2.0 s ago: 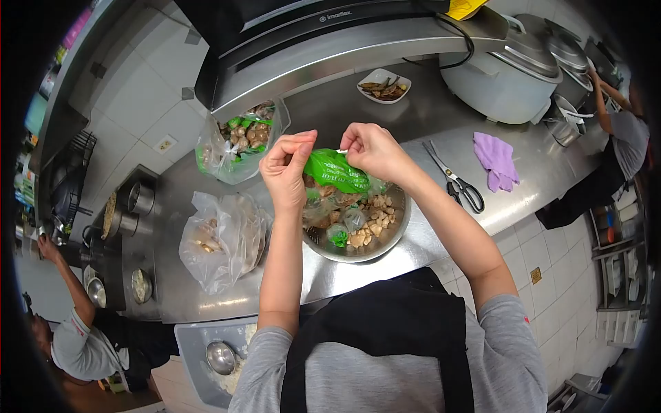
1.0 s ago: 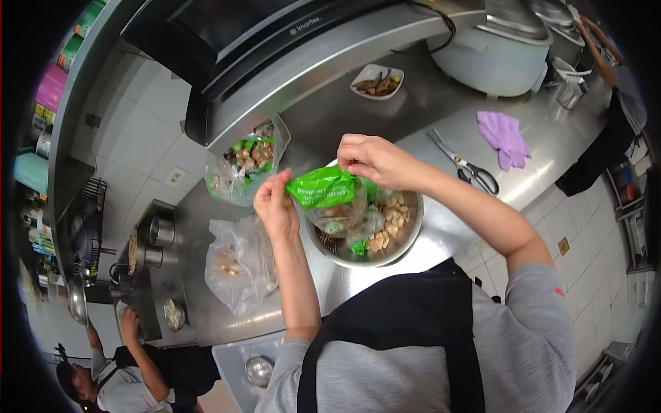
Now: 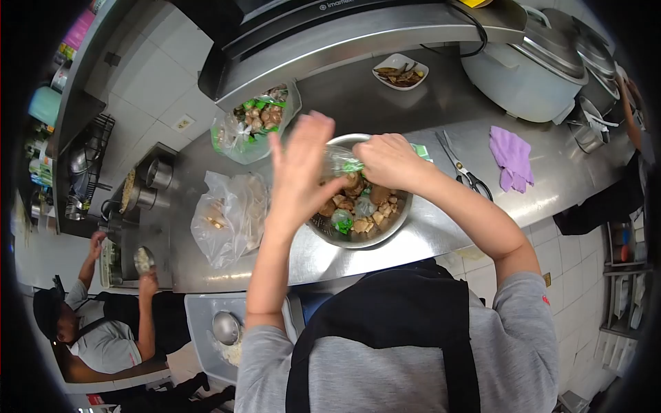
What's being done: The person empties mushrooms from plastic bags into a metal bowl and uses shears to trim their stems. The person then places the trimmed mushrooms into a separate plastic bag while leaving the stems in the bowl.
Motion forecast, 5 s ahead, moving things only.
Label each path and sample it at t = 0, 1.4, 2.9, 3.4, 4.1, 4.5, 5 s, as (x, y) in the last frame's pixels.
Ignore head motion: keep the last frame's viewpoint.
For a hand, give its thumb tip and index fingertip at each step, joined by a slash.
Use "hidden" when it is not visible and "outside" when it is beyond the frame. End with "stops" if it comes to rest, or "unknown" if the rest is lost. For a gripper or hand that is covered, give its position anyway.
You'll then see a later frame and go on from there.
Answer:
green and clear plastic mushroom packet: (351, 163) (388, 157) (372, 147) (366, 157) (363, 152) (366, 146) (366, 146)
brown shiitake mushroom: hidden hidden hidden hidden (378, 192) (367, 177) (352, 159)
left hand: (336, 178)/(330, 117) (369, 157)/(373, 152) (375, 149)/(376, 140) (371, 165)/(362, 158) (336, 162)/(325, 148) (382, 205)/(391, 190) (340, 155)/(351, 144)
right hand: (372, 161)/(371, 158) (402, 160)/(401, 155) (391, 138)/(389, 128) (391, 131)/(380, 118) (368, 150)/(365, 129) (452, 172)/(453, 159) (462, 199)/(467, 177)

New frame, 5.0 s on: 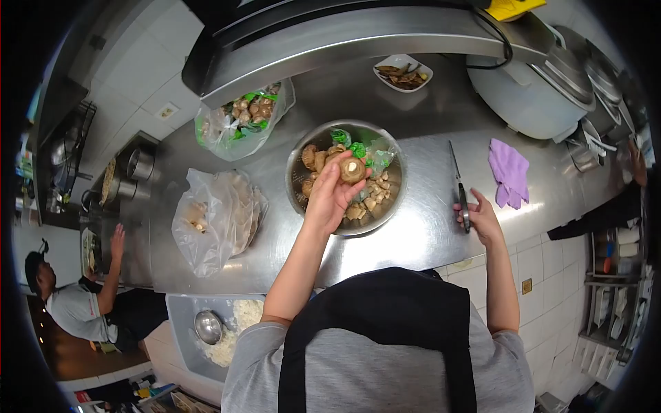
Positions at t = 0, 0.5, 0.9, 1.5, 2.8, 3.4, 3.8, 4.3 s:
black-handled kitchen shears: (461, 191) (405, 216) (398, 213) (391, 218) (399, 223) (390, 227) stops
brown shiitake mushroom: (352, 170) (342, 173) (347, 170) (339, 184) (331, 183) (356, 185) (360, 181) (230, 191)
left hand: (338, 164)/(350, 152) (331, 171)/(340, 160) (338, 169)/(342, 157) (336, 177)/(343, 171) (318, 182)/(325, 169) (351, 193)/(343, 180) (354, 188)/(348, 180) (214, 188)/(228, 166)
right hand: (458, 214)/(465, 192) (409, 249)/(423, 217) (406, 242)/(418, 209) (401, 243)/(412, 226) (404, 243)/(395, 239) (396, 262)/(398, 231) (394, 257)/(400, 235) (412, 252)/(403, 231)

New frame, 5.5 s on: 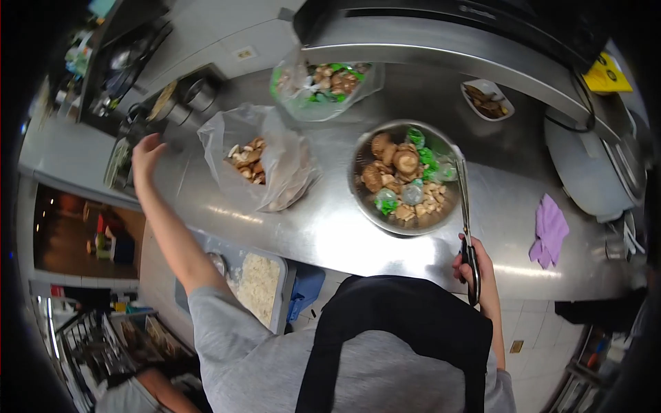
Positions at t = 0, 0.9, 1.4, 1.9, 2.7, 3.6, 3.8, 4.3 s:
black-handled kitchen shears: (468, 237) (457, 226) (452, 220) (452, 206) (460, 221) (422, 212) (429, 221) (431, 228)
brown shiitake mushroom: hidden hidden hidden (396, 137) (427, 157) (391, 166) (389, 163) (401, 170)
left hand: (161, 141)/(157, 133) (404, 176)/(411, 152) (398, 174)/(423, 156) (408, 150)/(406, 124) (415, 147)/(425, 140) (388, 156)/(392, 154) (383, 149)/(389, 150) (407, 160)/(409, 155)
right hand: (456, 264)/(461, 240) (440, 252)/(462, 229) (440, 247)/(463, 225) (455, 237)/(474, 219) (452, 253)/(482, 225) (419, 240)/(442, 229) (421, 246)/(441, 234) (414, 260)/(442, 249)

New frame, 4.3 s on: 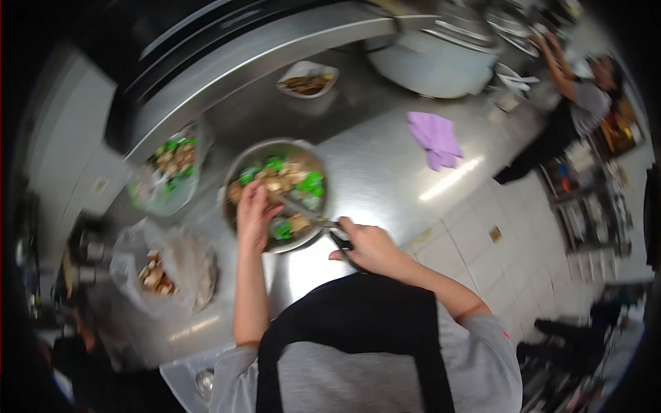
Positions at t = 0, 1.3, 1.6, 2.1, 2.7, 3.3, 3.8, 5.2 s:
black-handled kitchen shears: (322, 221) (335, 240) (339, 233) (339, 225) (328, 218) (324, 238) (344, 210) (333, 225)
brown shiitake mushroom: (264, 196) (243, 180) (255, 178) (283, 184) (277, 184) (262, 216) (147, 265) hidden
left hand: (261, 185)/(263, 179) (233, 190)/(232, 175) (246, 190)/(241, 176) (275, 196)/(262, 180) (272, 200)/(258, 187) (236, 209)/(259, 193) (149, 257)/(137, 256) (254, 197)/(239, 177)
right hand: (330, 256)/(346, 228) (342, 263)/(327, 247) (345, 259)/(330, 238) (349, 257)/(340, 224) (342, 251)/(332, 217) (335, 263)/(330, 242) (356, 237)/(344, 215) (343, 265)/(345, 223)

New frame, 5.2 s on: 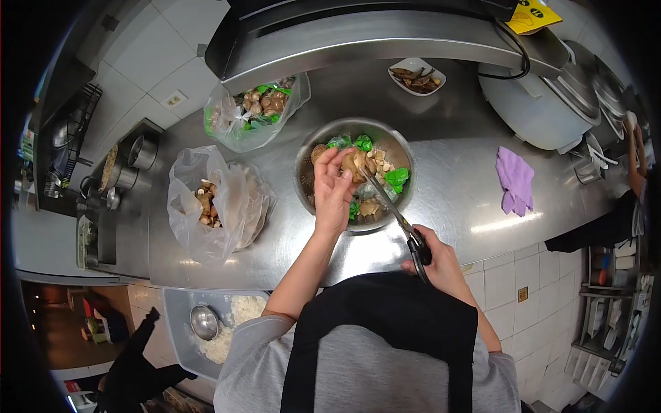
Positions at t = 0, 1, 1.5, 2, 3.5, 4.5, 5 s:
black-handled kitchen shears: (405, 225) (397, 227) (396, 227) (391, 225) (405, 218) stops
left hand: (344, 168)/(334, 144) (345, 168)/(357, 159) (349, 168)/(362, 155) (340, 166)/(354, 154) (334, 160)/(337, 145) (351, 166)/(348, 156) (323, 158)/(346, 149)
right hand: (400, 266)/(416, 228) (405, 259)/(415, 229) (393, 261)/(411, 234) (393, 250)/(392, 242) (403, 233)/(400, 221) (404, 242)/(402, 210) (400, 244)/(405, 220)

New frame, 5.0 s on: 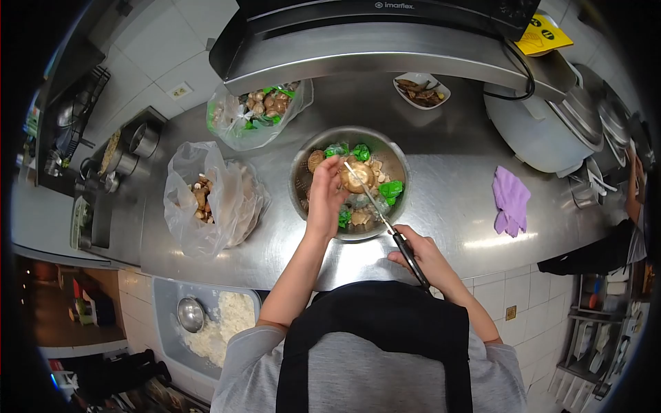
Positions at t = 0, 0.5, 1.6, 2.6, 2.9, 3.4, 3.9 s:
black-handled kitchen shears: (391, 230) (405, 237) (411, 248) (407, 215) (399, 229) (390, 240) (385, 242)
brown shiitake mushroom: (356, 177) (212, 171) hidden hidden hidden hidden hidden
large brown shiitake mushroom: (316, 161) (316, 161) (321, 148) (340, 160) (333, 160) (353, 163) (368, 184)
left hand: (318, 166)/(342, 158) (196, 166)/(206, 149) (310, 151)/(319, 137) (326, 159)/(330, 153) (323, 163)/(324, 152) (342, 163)/(338, 155) (359, 184)/(353, 169)
right hand: (386, 257)/(395, 233) (404, 266)/(399, 244) (397, 266)/(407, 235) (401, 252)/(423, 216) (389, 255)/(399, 223) (384, 273)/(393, 244) (376, 272)/(387, 235)

